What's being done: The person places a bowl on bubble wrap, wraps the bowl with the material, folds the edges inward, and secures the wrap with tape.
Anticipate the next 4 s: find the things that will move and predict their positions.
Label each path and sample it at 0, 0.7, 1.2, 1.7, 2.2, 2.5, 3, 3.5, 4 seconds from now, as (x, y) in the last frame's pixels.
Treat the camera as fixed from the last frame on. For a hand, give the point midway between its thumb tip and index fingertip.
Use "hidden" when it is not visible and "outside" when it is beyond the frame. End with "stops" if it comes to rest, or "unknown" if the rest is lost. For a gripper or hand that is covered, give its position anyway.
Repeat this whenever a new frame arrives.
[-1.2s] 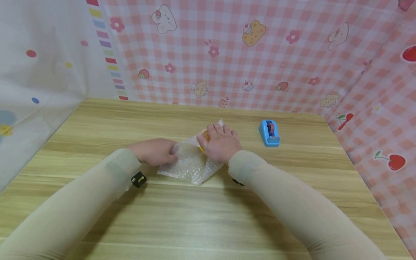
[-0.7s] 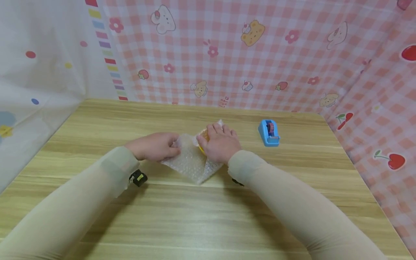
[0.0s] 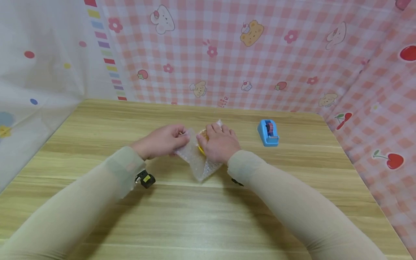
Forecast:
clear bubble wrap sheet: (201, 156) (204, 154) (206, 154) (208, 153) (209, 151) stops
left hand: (189, 140) (195, 137) (197, 137) (199, 137) (198, 130) (199, 131) (202, 136) (211, 140) (212, 137)
right hand: (202, 130) (203, 129) (203, 128) (205, 127) (208, 121) stops

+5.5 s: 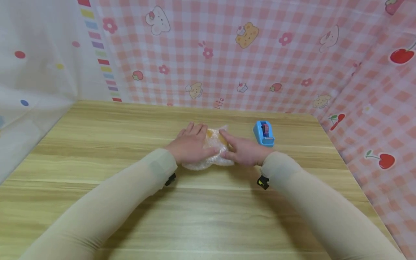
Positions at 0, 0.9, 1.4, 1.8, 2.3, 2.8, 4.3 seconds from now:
right hand: (218, 141) (218, 141) (219, 140) (227, 135) (256, 125) (264, 131) (264, 138)

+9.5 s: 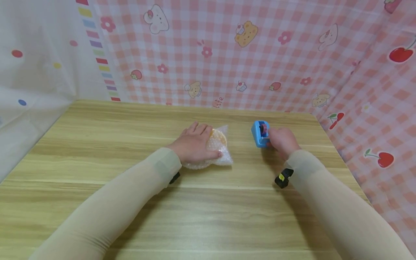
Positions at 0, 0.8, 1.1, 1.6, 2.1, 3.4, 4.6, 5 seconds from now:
right hand: (267, 135) (265, 139) (263, 139) (264, 138) (263, 144) (262, 148) stops

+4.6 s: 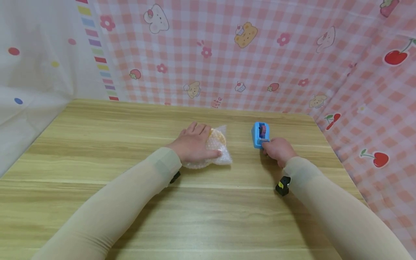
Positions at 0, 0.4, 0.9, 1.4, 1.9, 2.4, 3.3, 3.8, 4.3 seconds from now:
piece of clear tape: hidden hidden hidden hidden (266, 144) (266, 145) (267, 147) (269, 149) (272, 151)
right hand: (261, 149) (261, 149) (262, 149) (262, 149) (262, 150) (263, 151) (266, 155) (267, 155) (271, 157)

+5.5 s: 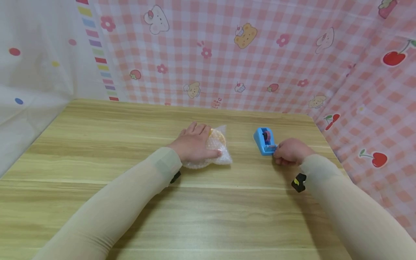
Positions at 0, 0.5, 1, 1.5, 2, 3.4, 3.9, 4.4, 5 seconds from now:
piece of clear tape: (275, 149) (268, 148) (236, 141) (227, 139) (220, 140) (215, 146) stops
right hand: (272, 158) (264, 151) (234, 142) (226, 140) (220, 140) (218, 146) stops

